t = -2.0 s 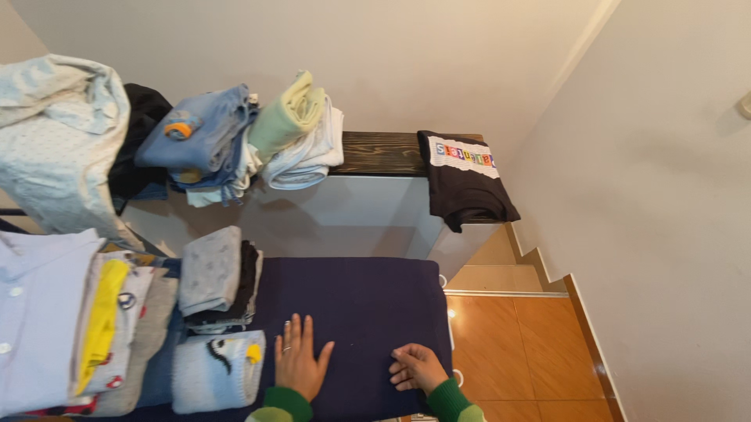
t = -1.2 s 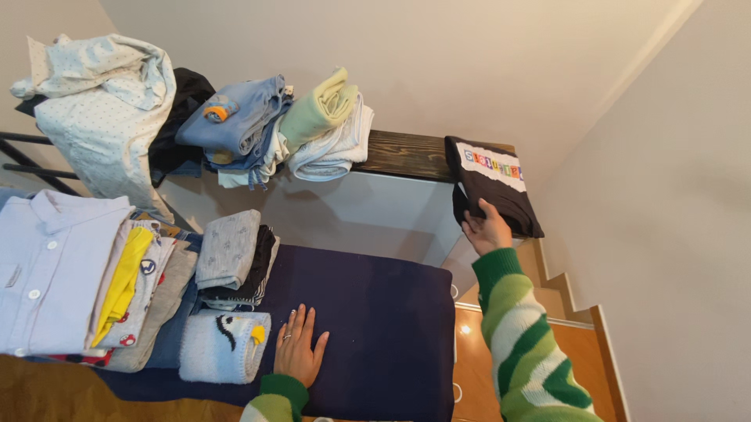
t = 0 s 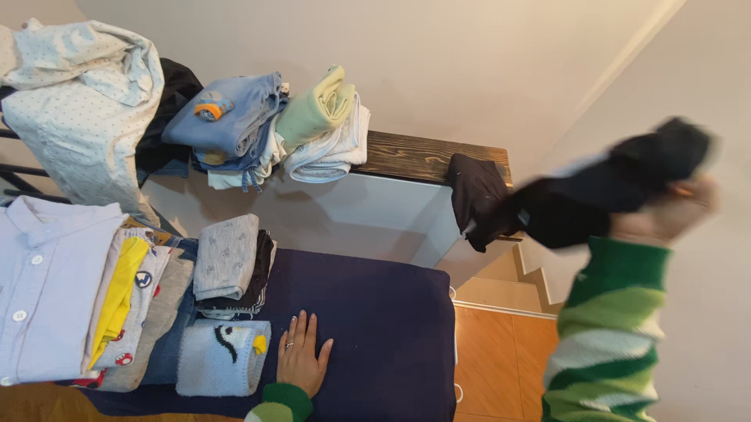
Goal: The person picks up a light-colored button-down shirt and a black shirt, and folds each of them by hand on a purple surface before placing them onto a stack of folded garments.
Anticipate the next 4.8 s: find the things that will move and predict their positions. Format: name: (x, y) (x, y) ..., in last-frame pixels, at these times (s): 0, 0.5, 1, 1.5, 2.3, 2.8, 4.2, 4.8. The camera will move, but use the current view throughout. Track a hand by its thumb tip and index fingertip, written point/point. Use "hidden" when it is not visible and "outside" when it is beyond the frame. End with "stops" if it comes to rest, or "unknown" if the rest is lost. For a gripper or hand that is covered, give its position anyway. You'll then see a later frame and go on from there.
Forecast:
black T-shirt with colorful lettering: (598, 191) (516, 267) (346, 333) (348, 333) (369, 339) (369, 322) (372, 325) (399, 308)
left hand: (331, 341)/(313, 315) (330, 337)/(313, 312) (324, 398)/(307, 378) (351, 403)/(334, 396) (286, 289)/(281, 282) (313, 330)/(300, 303) (247, 350)/(249, 332) (248, 305)/(253, 291)
right hand: (679, 172)/(685, 139) (490, 245)/(483, 225) (409, 356)/(411, 338) (434, 362)/(442, 340) (494, 340)/(498, 332) (456, 333)/(455, 324) (551, 409)/(551, 402) (548, 322)/(544, 307)

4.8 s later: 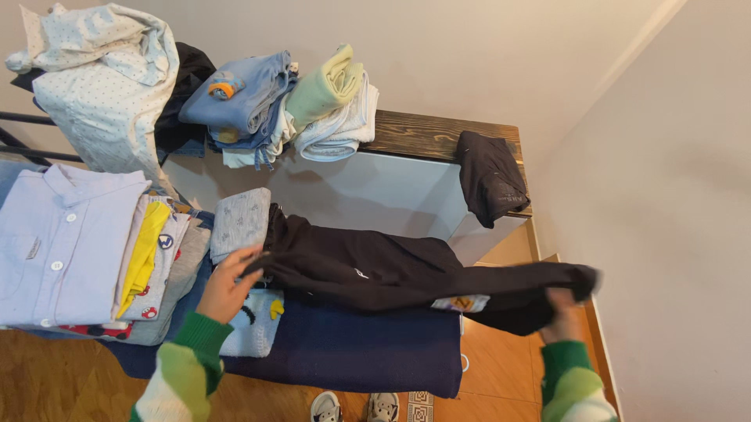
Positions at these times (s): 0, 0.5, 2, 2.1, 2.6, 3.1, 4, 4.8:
black T-shirt with colorful lettering: (405, 279) (415, 253) (375, 306) (378, 300) (375, 309) (366, 306) (358, 298) (364, 297)
left hand: (261, 273)/(265, 260) (263, 209)/(266, 207) (244, 331)/(225, 343) (238, 320)/(218, 337) (242, 345)/(226, 345) (339, 326)/(312, 295) (270, 320)/(252, 300) (254, 352)/(251, 322)
right hand: (555, 294)/(552, 281) (586, 265)/(578, 260) (544, 363)/(544, 361) (549, 355)/(555, 354) (532, 367)/(539, 375) (459, 329)/(461, 324) (320, 264)/(318, 245) (382, 337)/(373, 346)

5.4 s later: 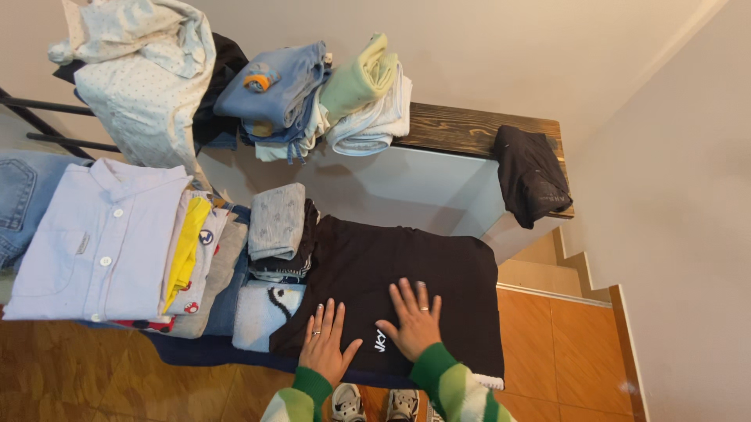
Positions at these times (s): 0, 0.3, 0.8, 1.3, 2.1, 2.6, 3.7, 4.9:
black T-shirt with colorful lettering: (399, 295) (396, 297) (407, 294) (409, 293) (400, 325) stops
left hand: (360, 340)/(341, 305) (360, 332)/(335, 302) (365, 213)/(345, 223) (362, 212)/(344, 211) (280, 346)/(287, 340) (331, 291)/(314, 297) (362, 286)/(336, 261) (335, 334)/(330, 334)
right hand: (379, 322)/(393, 286) (451, 289)/(472, 268) (474, 236)/(471, 240) (478, 246)/(481, 251) (537, 361)/(544, 352) (495, 345)/(499, 315) (477, 313)/(483, 298) (334, 354)/(335, 325)

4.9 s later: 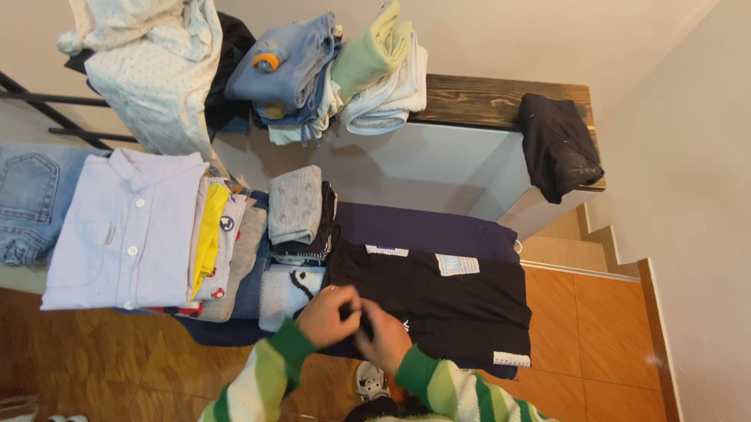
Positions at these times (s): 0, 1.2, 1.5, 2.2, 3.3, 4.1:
black T-shirt with colorful lettering: (422, 305) (415, 302) (416, 303) (418, 298) (450, 302) (420, 300)
left hand: (358, 311)/(353, 312) (374, 262)/(373, 263) (375, 256)/(376, 254) (454, 320)/(454, 296) (454, 318)/(452, 316) (457, 327)/(448, 306)
right hand: (357, 331)/(357, 303) (403, 297)/(418, 288) (414, 275)/(425, 270) (531, 331)/(518, 344) (589, 329)/(592, 312) (482, 341)/(490, 312)

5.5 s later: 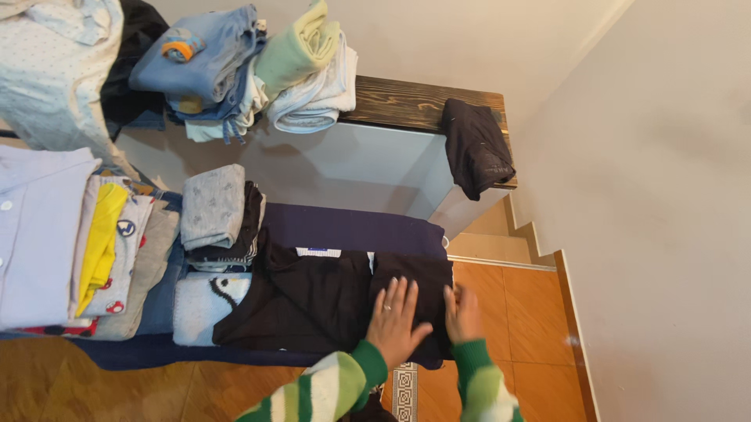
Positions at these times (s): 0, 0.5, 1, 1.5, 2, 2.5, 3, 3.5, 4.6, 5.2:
black T-shirt with colorful lettering: (346, 302) (346, 302) (391, 308) (352, 313) (355, 312) (348, 314) (349, 308) (344, 304) (350, 289) (363, 278)
left hand: (427, 322)/(409, 281) (420, 340)/(388, 292) (453, 339)/(438, 300) (303, 265)/(309, 252) (283, 256)/(285, 248) (290, 251)/(285, 242) (337, 298)/(338, 276) (309, 290)/(277, 262) (351, 312)/(331, 282) (296, 273)/(314, 266)
right hand: (447, 290)/(453, 285) (437, 323)/(432, 317) (497, 318)/(496, 289) (413, 319)/(416, 281) (427, 323)/(430, 289) (409, 325)/(413, 289) (356, 326)/(353, 302) (371, 257)/(374, 244) (369, 293)/(376, 281) (387, 342)/(371, 331)

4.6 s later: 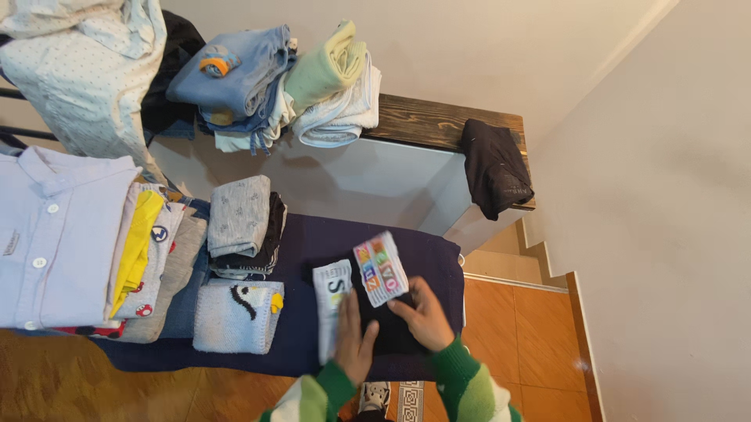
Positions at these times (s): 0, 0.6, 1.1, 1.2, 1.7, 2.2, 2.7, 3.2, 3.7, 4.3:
black T-shirt with colorful lettering: (370, 299) (381, 289) (383, 285) (382, 285) (379, 289) (379, 289) (378, 291) (378, 304) (376, 318) (380, 315)
left hand: (371, 322)/(351, 291) (316, 281)/(334, 274) (343, 326)/(331, 341) (340, 326)/(330, 338) (364, 304)/(351, 273) (364, 268)/(347, 238) (353, 308)/(338, 303) (356, 330)/(355, 312) (335, 289)/(324, 281) (333, 222)/(332, 221)
right hand: (389, 304)/(396, 292) (404, 354)/(389, 342) (424, 330)/(426, 342) (422, 332)/(431, 351) (388, 309)/(397, 291) (383, 319)/(398, 291) (388, 316)/(403, 292) (412, 314)/(425, 302) (355, 369)/(357, 338) (356, 374)/(359, 337)

